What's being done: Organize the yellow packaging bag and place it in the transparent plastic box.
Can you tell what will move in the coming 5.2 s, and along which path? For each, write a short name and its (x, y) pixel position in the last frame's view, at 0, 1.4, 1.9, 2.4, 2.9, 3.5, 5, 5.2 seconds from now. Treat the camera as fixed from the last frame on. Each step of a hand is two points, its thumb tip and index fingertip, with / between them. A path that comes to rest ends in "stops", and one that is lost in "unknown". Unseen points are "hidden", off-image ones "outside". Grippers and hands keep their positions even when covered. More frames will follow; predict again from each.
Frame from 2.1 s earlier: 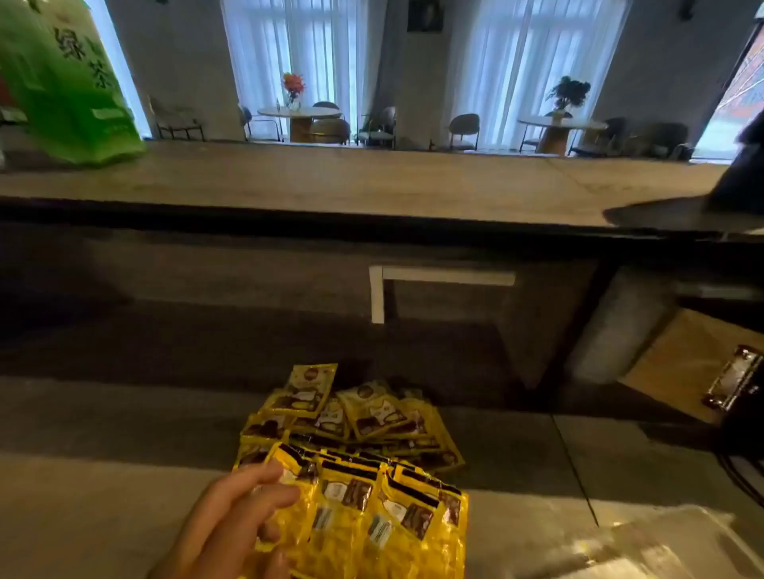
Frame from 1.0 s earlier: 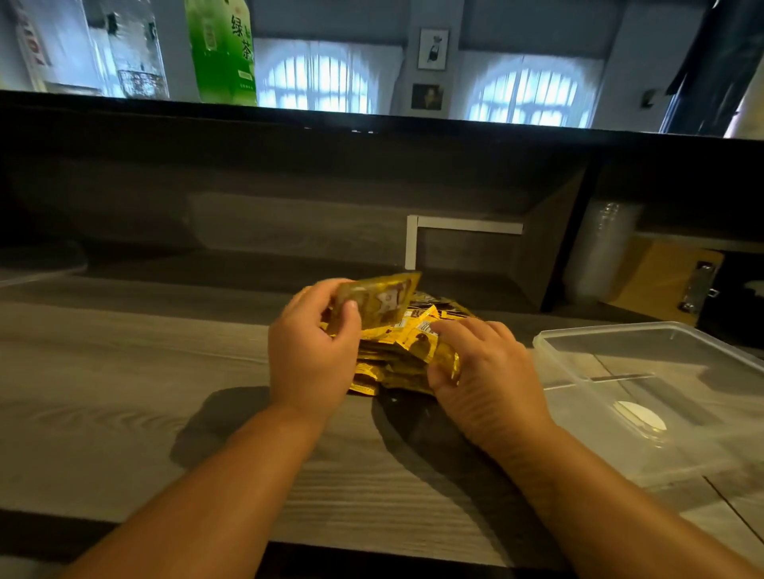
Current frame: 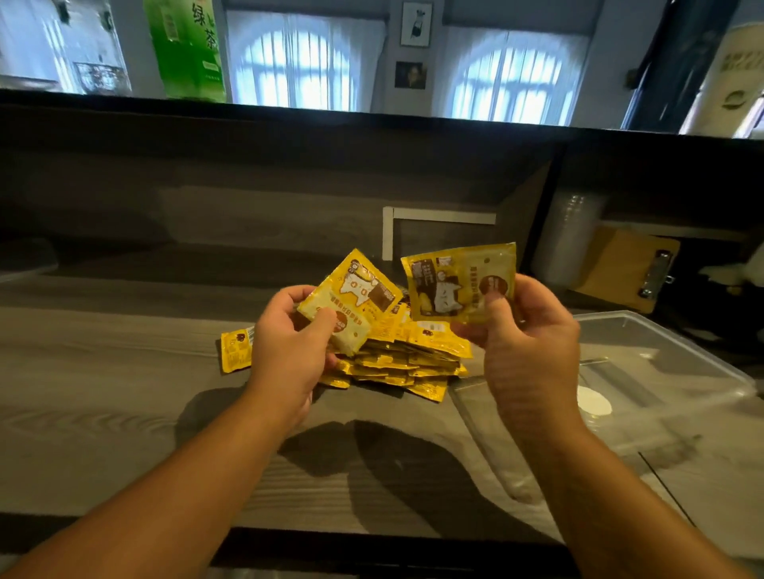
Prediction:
yellow cat-print packet: (350, 302) (514, 347) (507, 349) (510, 342) stops
yellow cat-print packet: (460, 284) (569, 351) (549, 346) (549, 359) stops
yellow cat-print packet: hidden hidden hidden hidden (317, 321) (265, 295) (608, 349) (597, 356)
yellow cat-print packet: hidden hidden hidden hidden (370, 323) (371, 304) (749, 330) (693, 332)
left hand: (327, 303)/(321, 289) (518, 342)/(531, 312) (521, 344)/(539, 301) (439, 311)/(443, 267) (337, 343)/(346, 303) (242, 300)/(238, 292) (602, 331)/(609, 308) (596, 333)/(602, 293)
right hand: (492, 290)/(482, 277) (577, 327)/(573, 322) (557, 321)/(562, 313) (496, 315)/(487, 277) (382, 350)/(372, 308) (404, 310)/(398, 325) outside (711, 318)/(702, 315)

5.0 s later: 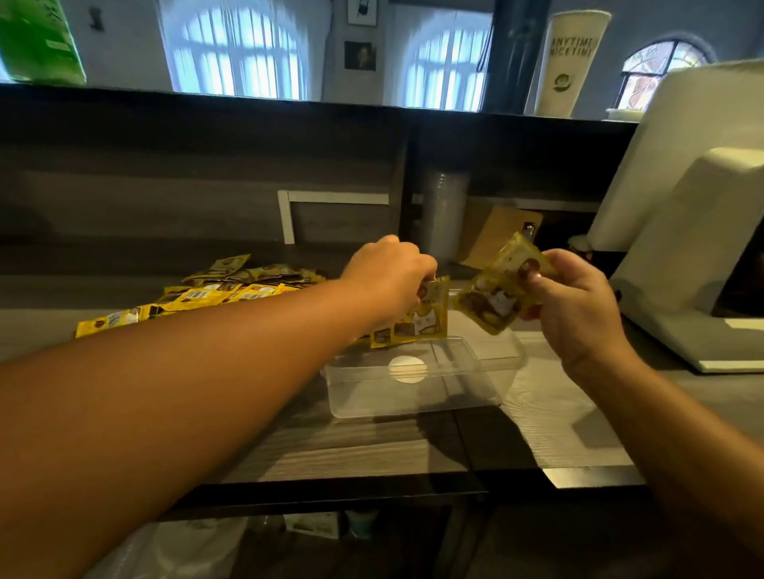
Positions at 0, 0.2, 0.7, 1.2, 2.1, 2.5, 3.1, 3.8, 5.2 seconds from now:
yellow cat-print packet: (421, 310) (422, 318) (414, 322) (404, 318) (404, 318) (404, 318) (404, 318) (404, 318) hidden
yellow cat-print packet: (504, 284) (484, 290) (446, 314) stops
yellow cat-print packet: (113, 322) (113, 322) (113, 322) (113, 322) (145, 328) (97, 290) (126, 320) (131, 297) (357, 325)
yellow cat-print packet: hidden hidden hidden hidden (227, 293) (194, 301) (182, 305) (174, 317) (433, 311)
left hand: (423, 295)/(432, 274) (426, 298)/(435, 262) (424, 318)/(424, 290) (409, 298)/(400, 251) (122, 352)/(129, 306) (76, 306)/(91, 300) (109, 295)/(109, 292) (123, 293)/(111, 261) (355, 297)/(358, 273)
right hand: (528, 266)/(518, 263) (501, 277)/(492, 274) (441, 320)/(451, 275) (422, 296)/(423, 256) (204, 327)/(187, 286) (182, 304)/(167, 297) (202, 292)/(196, 277) (190, 288)/(194, 275) (439, 285)/(433, 270)

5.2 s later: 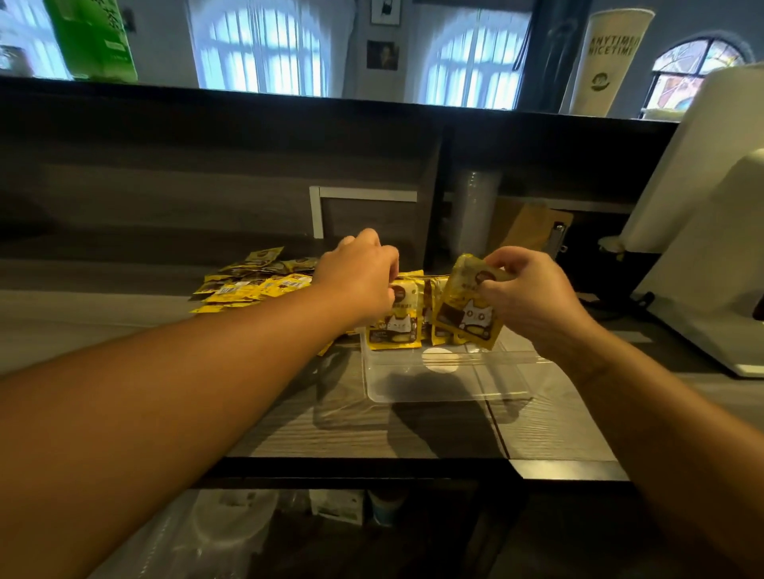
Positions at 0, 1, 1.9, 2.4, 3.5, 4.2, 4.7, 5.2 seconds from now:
yellow cat-print packet: (396, 315) (389, 330) (384, 308) stops
yellow cat-print packet: (474, 302) (428, 309) (424, 293) stops
yellow cat-print packet: hidden hidden (266, 301) (213, 268) (445, 297) (461, 320) (445, 321) (444, 320)
yellow cat-print packet: hidden hidden (294, 297) (301, 260) (532, 270) (522, 293) (484, 322) (475, 316)
left hand: (394, 288)/(397, 265) (414, 319)/(417, 277) (273, 316)/(284, 292) (208, 263)/(203, 253) (446, 290)/(463, 254) (460, 335)/(467, 270) (447, 325)/(461, 280) (453, 329)/(461, 270)
right hand: (479, 278)/(474, 263) (425, 327)/(425, 270) (320, 320)/(317, 308) (332, 244)/(332, 236) (541, 270)/(533, 249) (516, 283)/(519, 268) (470, 315)/(471, 267) (459, 333)/(466, 272)

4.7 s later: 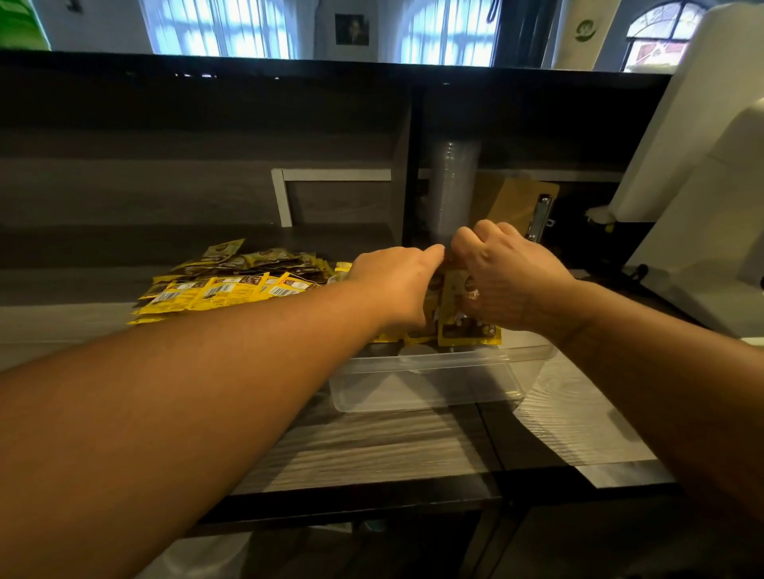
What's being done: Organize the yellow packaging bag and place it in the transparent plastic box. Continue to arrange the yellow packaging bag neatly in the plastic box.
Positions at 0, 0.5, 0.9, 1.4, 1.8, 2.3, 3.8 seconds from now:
yellow cat-print packet: (424, 313) (422, 312) (402, 294) (402, 294) (402, 294) hidden hidden
yellow cat-print packet: (467, 313) (458, 305) stops
yellow cat-print packet: hidden hidden hidden (220, 298) (211, 303) (175, 279) (372, 313)
yellow cat-print packet: hidden hidden hidden hidden (253, 296) (265, 259) (455, 284)
left hand: (427, 316)/(440, 265) (434, 321)/(439, 253) (395, 258)/(380, 212) (231, 343)/(236, 280) (208, 323)/(218, 295) (162, 288)/(166, 271) (372, 309)/(381, 247)
right hand: (452, 304)/(451, 249) (440, 325)/(445, 255) (420, 303)/(410, 227) (271, 320)/(249, 266) (268, 322)/(266, 303) (290, 242)/(284, 229) (455, 282)/(455, 256)

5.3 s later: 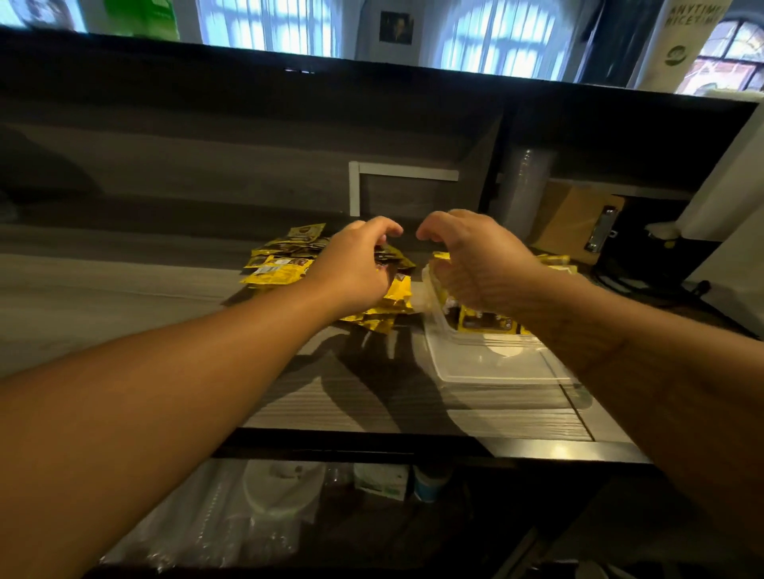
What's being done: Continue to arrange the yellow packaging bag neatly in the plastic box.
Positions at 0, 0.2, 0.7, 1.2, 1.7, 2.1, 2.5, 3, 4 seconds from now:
yellow cat-print packet: hidden hidden (283, 271) (269, 260) (262, 239) (261, 242) (418, 235) (554, 277) (521, 297)
yellow cat-print packet: hidden hidden (327, 270) (326, 262) (338, 250) (318, 249) (526, 232) (665, 254) (558, 298)
left hand: (392, 270)/(402, 224) (332, 282)/(334, 242) (273, 268)/(278, 271) (269, 256)/(280, 246) (223, 241)/(222, 222) (262, 240)/(253, 224) (407, 233)/(389, 186) (529, 277)/(565, 229) (515, 309)/(524, 257)
right hand: (432, 266)/(416, 230) (362, 283)/(340, 247) (346, 271)/(345, 272) (351, 256)/(343, 249) (375, 239)/(376, 230) (355, 242)/(341, 217) (519, 235)/(541, 200) (650, 261)/(710, 202) (540, 308)/(541, 247)

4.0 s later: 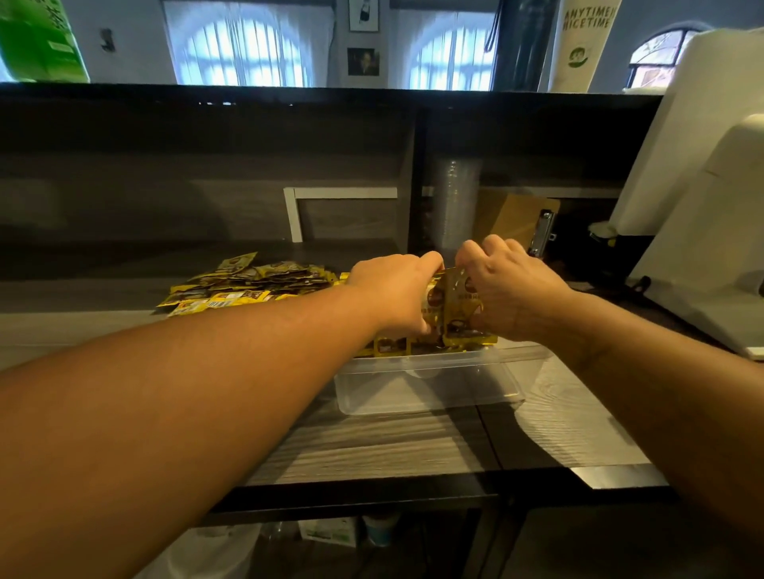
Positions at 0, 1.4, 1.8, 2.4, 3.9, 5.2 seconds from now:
yellow cat-print packet: (427, 313) (393, 320) (393, 320) (393, 320) (393, 320) (445, 352)
yellow cat-print packet: (468, 310) (427, 316) stops
yellow cat-print packet: hidden (232, 315) (177, 283) (173, 284) (375, 320) (397, 327)
yellow cat-print packet: hidden (275, 313) (247, 285) (242, 278) (445, 302) (428, 311)
left hand: (434, 326)/(440, 269) (222, 322)/(229, 303) (160, 269)/(166, 271) (161, 283)/(151, 267) (372, 301)/(383, 272) (389, 323)/(420, 256)
right hand: (460, 322)/(455, 258) (267, 344)/(267, 296) (267, 285)/(251, 265) (255, 285)/(261, 242) (437, 302)/(443, 252) (442, 322)/(426, 315)

